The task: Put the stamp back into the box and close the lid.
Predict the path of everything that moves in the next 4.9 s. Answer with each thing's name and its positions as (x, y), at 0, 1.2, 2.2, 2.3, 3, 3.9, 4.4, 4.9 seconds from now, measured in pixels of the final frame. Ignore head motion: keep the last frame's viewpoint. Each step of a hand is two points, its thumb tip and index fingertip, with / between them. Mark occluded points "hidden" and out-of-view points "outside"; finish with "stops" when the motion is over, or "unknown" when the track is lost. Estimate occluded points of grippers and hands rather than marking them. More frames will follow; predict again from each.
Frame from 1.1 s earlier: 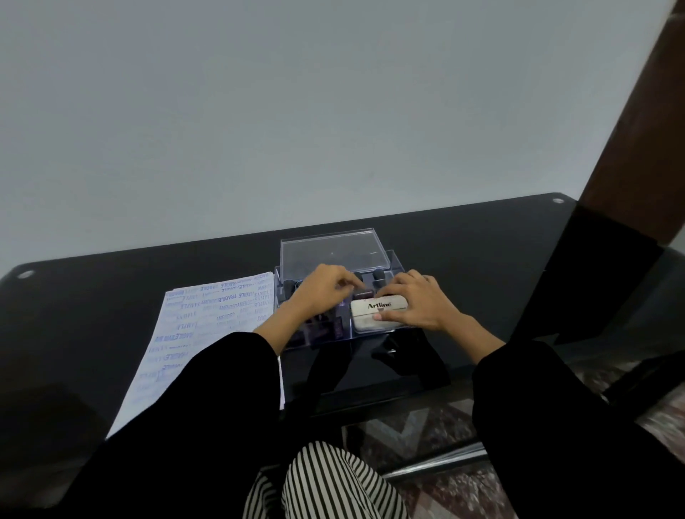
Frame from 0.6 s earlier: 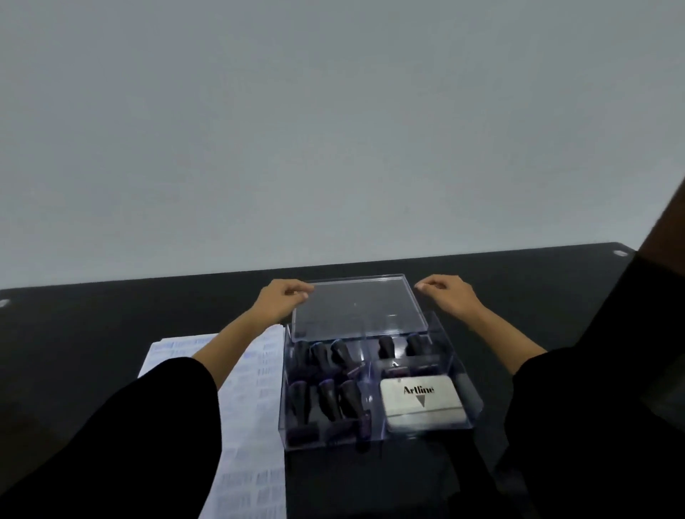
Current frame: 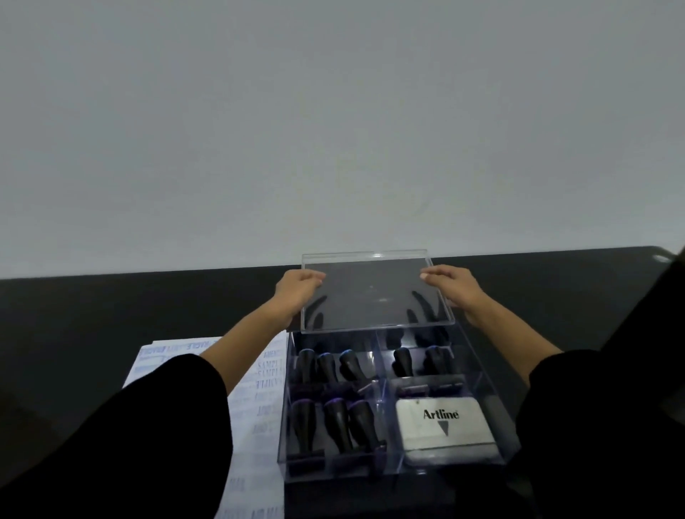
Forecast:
clear plastic lid: (374, 291) (398, 390) (390, 381) (389, 379) (374, 325) (362, 267) (359, 260) (365, 259)
clear plastic stamp box: (387, 405) (387, 405) (387, 410) (386, 408) (375, 353) (363, 288) (360, 280) (367, 280)
left hand: (317, 280)/(324, 275) (301, 378)/(315, 358) (300, 394)/(278, 355) (298, 394)/(278, 354) (299, 333)/(295, 311) (298, 276)/(305, 259) (299, 266)/(305, 254) (239, 291)/(243, 277)
right hand: (420, 275)/(417, 273) (480, 381)/(474, 347) (500, 374)/(486, 348) (493, 371)/(478, 346) (464, 321)/(452, 302) (432, 263)/(425, 251) (427, 256)/(421, 244) (407, 301)/(409, 277)

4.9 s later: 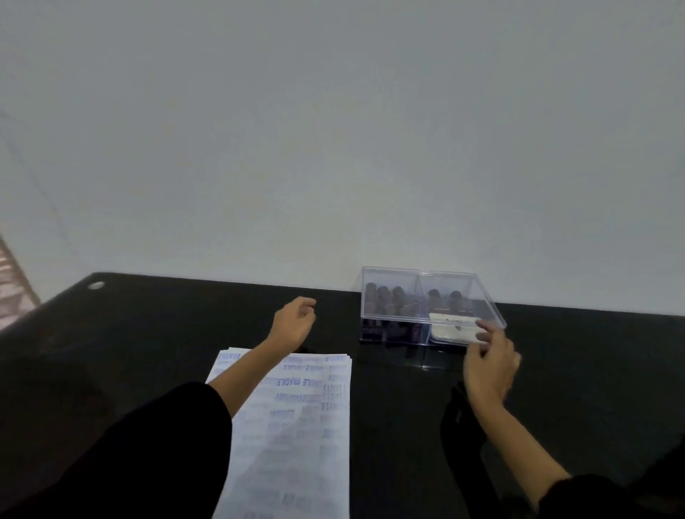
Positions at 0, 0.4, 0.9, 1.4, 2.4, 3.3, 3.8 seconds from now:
stack of stamped paper: (284, 428) (273, 451) (266, 503) (276, 335) (300, 340) stops
left hand: (310, 313)/(312, 300) (228, 423)/(215, 395) (172, 511)/(179, 491) (157, 398)/(156, 373) (184, 441)/(204, 427) (228, 351)/(237, 357) (230, 359)/(234, 349)
right hand: (476, 347)/(479, 322) (345, 449)/(354, 415) outside/(338, 515) (343, 410)/(358, 366) (364, 464)/(354, 420) (352, 373)/(347, 366) (354, 380)/(355, 362)

